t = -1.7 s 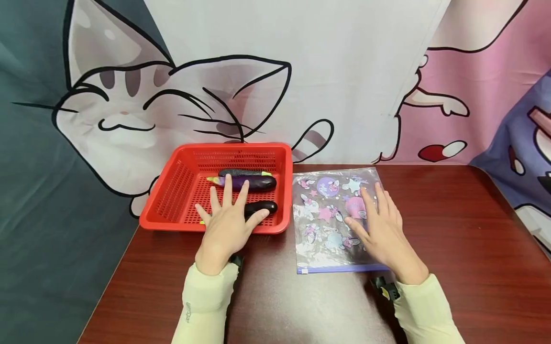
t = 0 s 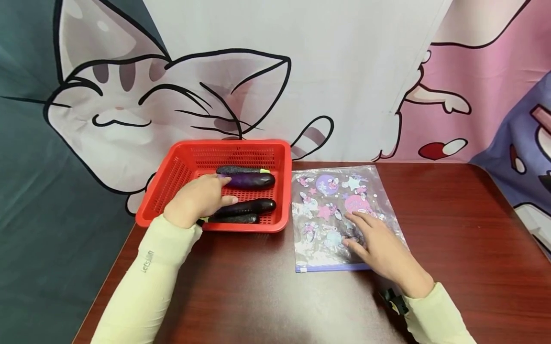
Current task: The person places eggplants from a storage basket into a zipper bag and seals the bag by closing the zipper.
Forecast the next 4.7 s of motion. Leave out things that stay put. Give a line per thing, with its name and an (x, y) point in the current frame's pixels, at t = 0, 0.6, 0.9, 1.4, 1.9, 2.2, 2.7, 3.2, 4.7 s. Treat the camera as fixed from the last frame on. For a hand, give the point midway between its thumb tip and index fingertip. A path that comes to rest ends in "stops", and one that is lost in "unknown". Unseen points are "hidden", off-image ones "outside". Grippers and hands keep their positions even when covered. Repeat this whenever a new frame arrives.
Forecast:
glossy dark purple eggplant: (243, 207) (243, 207) (243, 207) (243, 207) (241, 208) (242, 208) (240, 202) (238, 194) (249, 192)
left hand: (231, 190) (228, 195) (227, 201) (222, 205) (221, 211) (221, 212) (220, 208) (215, 203) (226, 204)
right hand: (344, 230) (339, 259) (341, 265) (343, 267) (341, 264) (344, 261) (347, 253) (348, 248) (342, 248)

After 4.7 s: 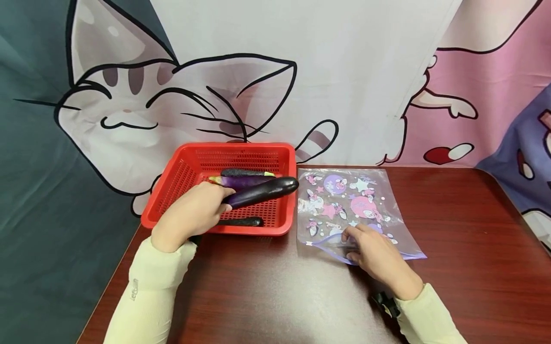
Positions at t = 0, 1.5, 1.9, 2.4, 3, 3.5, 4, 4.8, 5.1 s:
glossy dark purple eggplant: (254, 195) (301, 241) (305, 242) (306, 241) (309, 243) (313, 241) (316, 239) (322, 236) (325, 234)
left hand: (231, 206) (271, 255) (277, 259) (278, 259) (284, 260) (292, 256) (297, 253) (307, 250) (312, 251)
right hand: (346, 251) (342, 242) (341, 242) (347, 230) (346, 229) stops

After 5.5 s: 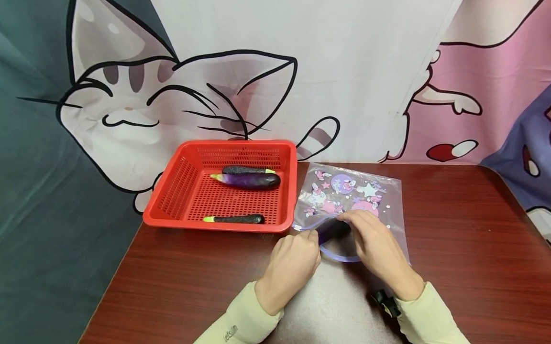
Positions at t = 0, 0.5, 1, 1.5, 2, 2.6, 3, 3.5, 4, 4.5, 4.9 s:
glossy dark purple eggplant: (330, 230) (337, 230) (342, 227) (345, 225) (348, 223) (354, 219) (358, 217) stops
left hand: (312, 245) (322, 242) (329, 240) (332, 237) (338, 231) (339, 229) (343, 232) (343, 234) (345, 238) (345, 246) (336, 245)

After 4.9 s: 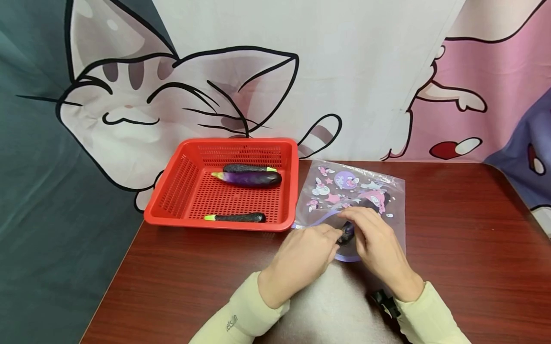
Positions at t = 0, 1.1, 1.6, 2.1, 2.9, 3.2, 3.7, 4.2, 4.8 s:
left hand: (339, 245) (294, 217) (273, 205) (258, 195) (243, 196) (237, 201) (231, 202) (230, 206) (229, 214)

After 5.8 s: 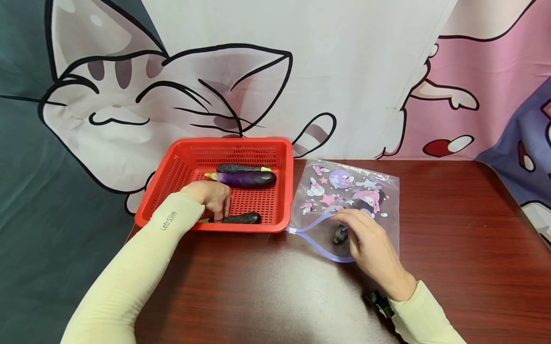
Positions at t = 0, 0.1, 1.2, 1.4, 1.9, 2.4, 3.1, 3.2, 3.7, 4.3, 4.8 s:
dark green cucumber-like vegetable: (232, 220) (232, 220) (233, 217) (230, 216) (231, 209) (231, 204) (236, 200) (237, 200) (245, 205) (256, 212) (267, 222)
left hand: (219, 220) (219, 221) (218, 216) (218, 214) (218, 208) (219, 204) (221, 204) (222, 204) (230, 213) (239, 222) (253, 234)

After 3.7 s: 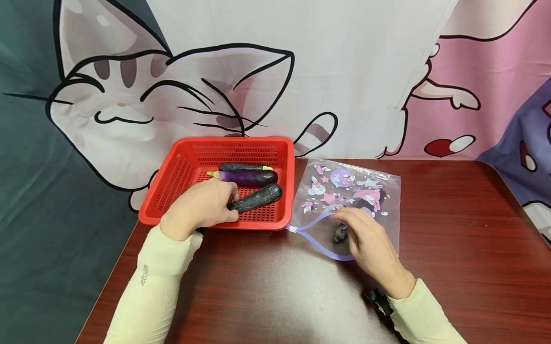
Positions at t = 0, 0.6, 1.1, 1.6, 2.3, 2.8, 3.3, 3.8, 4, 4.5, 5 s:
dark green cucumber-like vegetable: (247, 203) (257, 210) (268, 219) (281, 231) (299, 244) (305, 243) (309, 238) (310, 236) (311, 236) (317, 231) (324, 228)
left hand: (231, 210) (241, 219) (254, 231) (266, 243) (282, 256) (287, 257) (294, 256) (298, 253) (299, 249) (308, 244) (314, 242)

